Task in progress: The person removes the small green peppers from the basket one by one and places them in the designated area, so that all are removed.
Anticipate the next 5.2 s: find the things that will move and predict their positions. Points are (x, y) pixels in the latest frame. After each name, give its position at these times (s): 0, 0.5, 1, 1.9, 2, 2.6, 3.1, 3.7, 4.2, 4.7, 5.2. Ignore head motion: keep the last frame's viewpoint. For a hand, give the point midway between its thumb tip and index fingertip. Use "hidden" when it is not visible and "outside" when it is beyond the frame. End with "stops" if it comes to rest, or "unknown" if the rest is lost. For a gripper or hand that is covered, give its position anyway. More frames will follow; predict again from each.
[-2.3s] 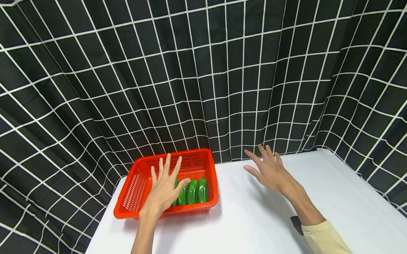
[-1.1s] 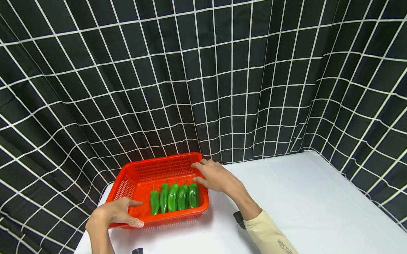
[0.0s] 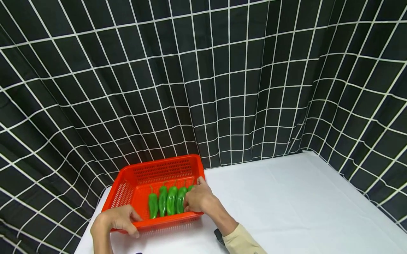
small green pepper: (191, 190) (193, 188) (192, 187) (191, 184) (190, 184) (187, 187) (183, 184) (182, 177) (204, 164) (221, 172) (222, 188)
small green pepper: (162, 201) (162, 201) (162, 201) (162, 201) (162, 201) (162, 201) (162, 201) (162, 201) (162, 201) (166, 200) (170, 198)
small green pepper: (153, 205) (153, 205) (153, 205) (153, 205) (153, 205) (153, 205) (153, 205) (153, 205) (151, 204) (156, 203) (162, 202)
left hand: (142, 232) (142, 233) (142, 235) (142, 234) (142, 234) (142, 234) (142, 233) (148, 225) (158, 201) unknown
right hand: (188, 211) (190, 211) (193, 211) (191, 207) (190, 208) (194, 204) (193, 199) (190, 186) (211, 173) (230, 179) (230, 188)

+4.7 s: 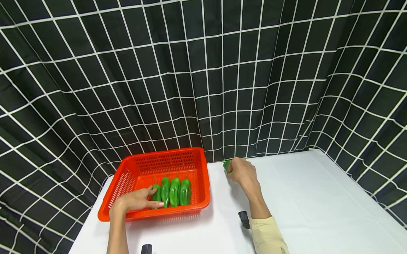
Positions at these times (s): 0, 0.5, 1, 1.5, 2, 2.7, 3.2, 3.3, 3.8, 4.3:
small green pepper: (228, 168) (227, 185) (227, 185) (232, 183) stops
small green pepper: (185, 192) (185, 192) (185, 192) (185, 192) (191, 201) (193, 190) (194, 184) stops
right hand: (234, 175) (234, 184) (233, 181) (214, 171) (190, 188) (193, 198) (192, 200) stops

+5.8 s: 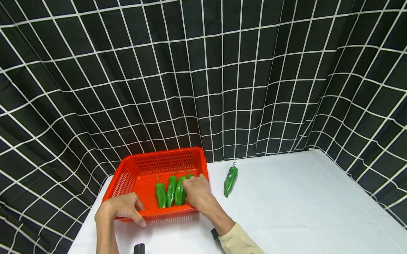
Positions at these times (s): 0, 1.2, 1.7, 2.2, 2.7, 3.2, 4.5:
small green pepper: (189, 180) (200, 165) (221, 161) (246, 173) (243, 179) (238, 179) (236, 180)
right hand: (191, 195) (206, 174) (228, 166) (252, 173) (251, 184) (246, 183) (243, 181)

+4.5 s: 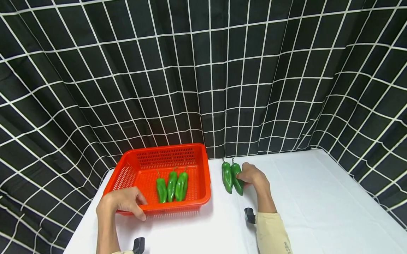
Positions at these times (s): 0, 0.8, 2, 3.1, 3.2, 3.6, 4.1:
right hand: (244, 179) (246, 176) (198, 168) (179, 194) (178, 194) (181, 196) (185, 196)

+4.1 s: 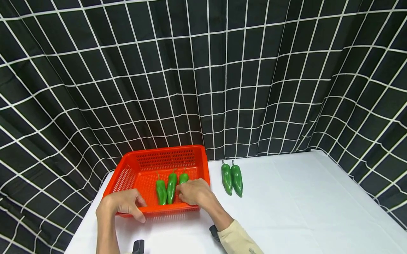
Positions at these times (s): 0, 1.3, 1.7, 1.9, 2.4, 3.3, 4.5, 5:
small green pepper: (183, 181) (187, 179) (188, 178) (187, 178) (193, 176) (188, 172) (203, 159) (221, 154)
right hand: (185, 198) (186, 195) (187, 197) (188, 197) (188, 196) (191, 189) (215, 170) (231, 163)

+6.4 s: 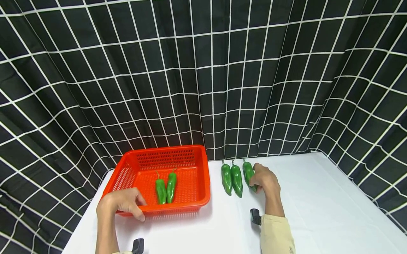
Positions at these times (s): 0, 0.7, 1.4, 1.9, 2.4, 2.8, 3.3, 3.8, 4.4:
right hand: (258, 181) (258, 188) (257, 190) (259, 190) (251, 179) (229, 169) (202, 169) (180, 179) (175, 195)

